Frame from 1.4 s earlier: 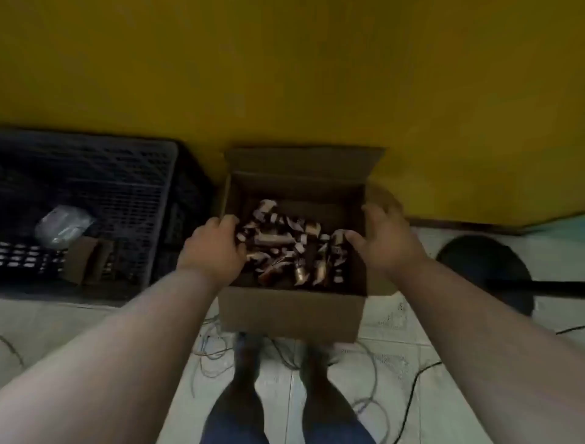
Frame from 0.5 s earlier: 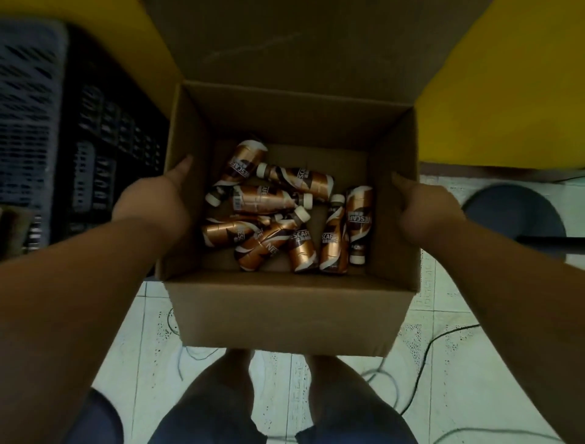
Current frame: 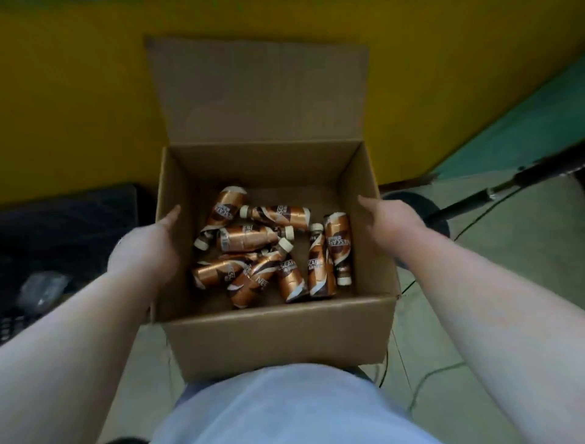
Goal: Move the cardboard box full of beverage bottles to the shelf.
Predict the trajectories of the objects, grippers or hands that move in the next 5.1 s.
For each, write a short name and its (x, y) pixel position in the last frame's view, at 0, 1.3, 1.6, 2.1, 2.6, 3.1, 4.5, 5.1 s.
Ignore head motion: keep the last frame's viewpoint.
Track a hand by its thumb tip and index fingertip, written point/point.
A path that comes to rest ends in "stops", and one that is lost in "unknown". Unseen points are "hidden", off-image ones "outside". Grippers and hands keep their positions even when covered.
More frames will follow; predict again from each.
open cardboard box: (272, 229) outside outside outside outside outside outside outside
left hand: (162, 253)/(171, 200) outside outside outside outside outside unknown
right hand: (373, 222)/(361, 189) outside outside outside outside unknown

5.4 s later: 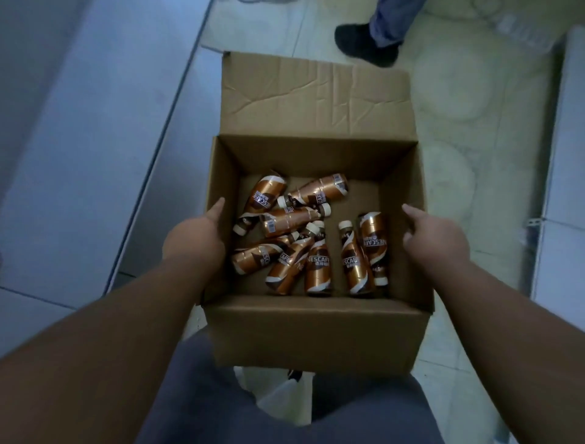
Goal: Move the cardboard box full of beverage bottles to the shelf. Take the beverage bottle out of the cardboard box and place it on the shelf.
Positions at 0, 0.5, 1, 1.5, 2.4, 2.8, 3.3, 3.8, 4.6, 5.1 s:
open cardboard box: (318, 222) (300, 251) (295, 260) (280, 255) stops
brown Nescafe bottle: (261, 255) (261, 255) (261, 255) (272, 270) (215, 333) outside (9, 341) outside outside outside
brown Nescafe bottle: (292, 260) (292, 260) (292, 260) (279, 270) (261, 275) (140, 372) (53, 290) (10, 245) outside outside
left hand: (210, 238)/(218, 190) (242, 251)/(250, 226) (248, 252)/(246, 242) (269, 263)/(267, 249) (233, 286)/(236, 277) (52, 405)/(61, 380) (10, 300)/outside outside outside outside
right hand: (411, 230)/(409, 199) (349, 261)/(352, 246) (337, 271)/(345, 262) (283, 257)/(290, 262) (256, 255)/(255, 255) (83, 378)/(111, 354) outside/(17, 274) outside outside outside

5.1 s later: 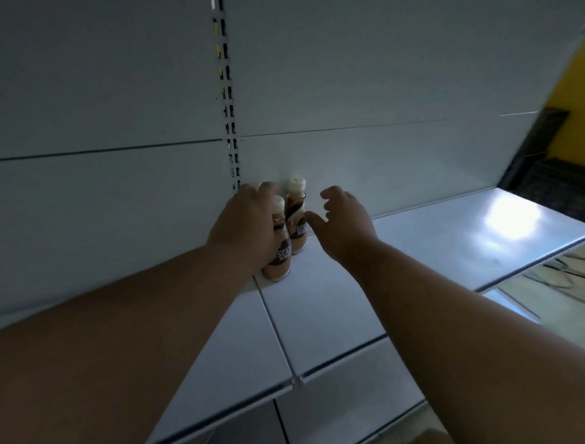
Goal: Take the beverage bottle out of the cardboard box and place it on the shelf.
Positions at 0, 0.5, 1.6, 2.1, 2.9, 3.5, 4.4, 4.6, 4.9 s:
brown Nescafe bottle: hidden hidden outside outside outside (235, 410) (309, 262) (307, 258) (306, 243)
brown Nescafe bottle: hidden hidden outside outside outside (324, 368) (343, 255) (340, 249) (326, 222)
left hand: (280, 228)/(274, 189) (339, 396)/(341, 338) outside outside outside (244, 298)/(256, 316) (322, 244)/(321, 228) (327, 233)/(322, 217) (321, 214)/(312, 201)
right hand: (306, 212)/(322, 191) (432, 363)/(452, 306) outside outside outside (296, 356)/(323, 338) (339, 241)/(347, 223) (333, 225)/(344, 213) (322, 203)/(332, 191)

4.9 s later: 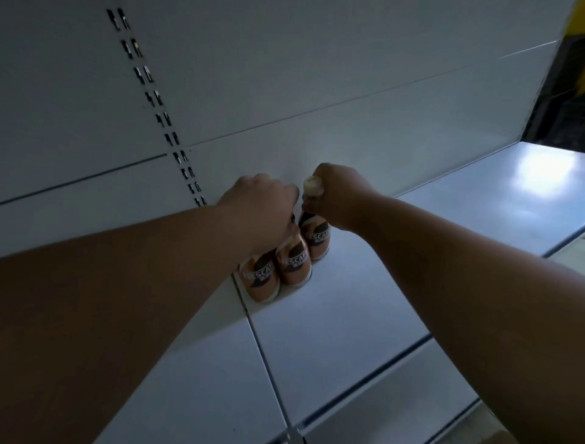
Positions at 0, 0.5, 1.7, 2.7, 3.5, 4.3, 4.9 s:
brown Nescafe bottle: (292, 252) (297, 253) (290, 218) stops
brown Nescafe bottle: (314, 222) (313, 217) (310, 190) stops
brown Nescafe bottle: outside outside outside outside hidden (307, 322) (333, 265)
brown Nescafe bottle: outside outside outside outside hidden (381, 303) (367, 248)
left hand: (300, 217)/(287, 204) (305, 217)/(293, 192) unknown
right hand: (303, 203)/(312, 186) (298, 191)/(311, 174) unknown

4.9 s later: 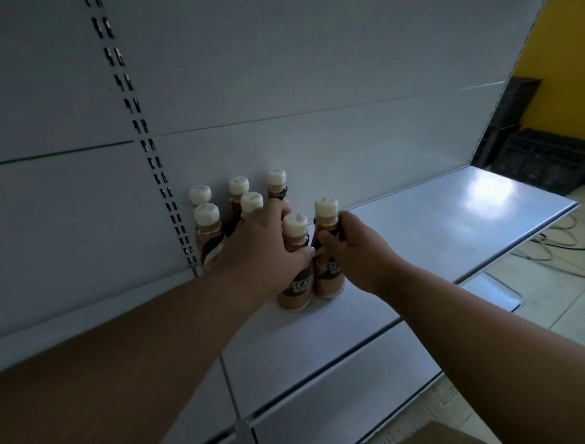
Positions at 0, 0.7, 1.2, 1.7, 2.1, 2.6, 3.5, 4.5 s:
brown Nescafe bottle: (295, 265) (302, 231) (293, 232) stops
brown Nescafe bottle: (328, 252) (315, 209) (307, 206) (306, 192) stops
left hand: (311, 247)/(294, 215) (316, 201)/(305, 189) (303, 204)/(294, 183) (282, 294)/(280, 287) unknown
right hand: (319, 232)/(323, 229) (307, 177)/(311, 170) (300, 181)/(306, 157) (329, 226)/(331, 189) unknown

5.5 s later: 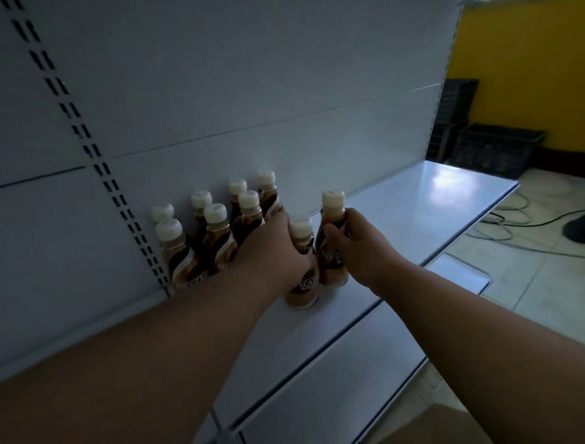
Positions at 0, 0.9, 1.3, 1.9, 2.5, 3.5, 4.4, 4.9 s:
brown Nescafe bottle: (180, 261) (180, 261) (180, 261) (180, 261) (186, 262) (185, 265) (190, 272) (189, 272)
brown Nescafe bottle: (250, 218) (250, 218) (250, 218) (250, 218) (252, 228) (252, 232) stops
brown Nescafe bottle: (303, 265) (289, 230) (292, 230) (286, 217) stops
brown Nescafe bottle: (333, 243) (301, 199) (299, 202) (297, 188) stops
left hand: (314, 254)/(300, 234) (292, 197)/(284, 184) (293, 193)/(283, 173) (237, 258)/(226, 236) (211, 282)/(172, 278) (207, 300)/(185, 286) (188, 228)/(180, 214) (192, 228)/(181, 211)
right hand: (327, 226)/(327, 223) (291, 180)/(296, 183) (292, 182)/(296, 173) (259, 222)/(267, 223) (223, 271)/(241, 261) (237, 275)/(247, 277) (194, 293)/(213, 288) (208, 287)/(218, 286)

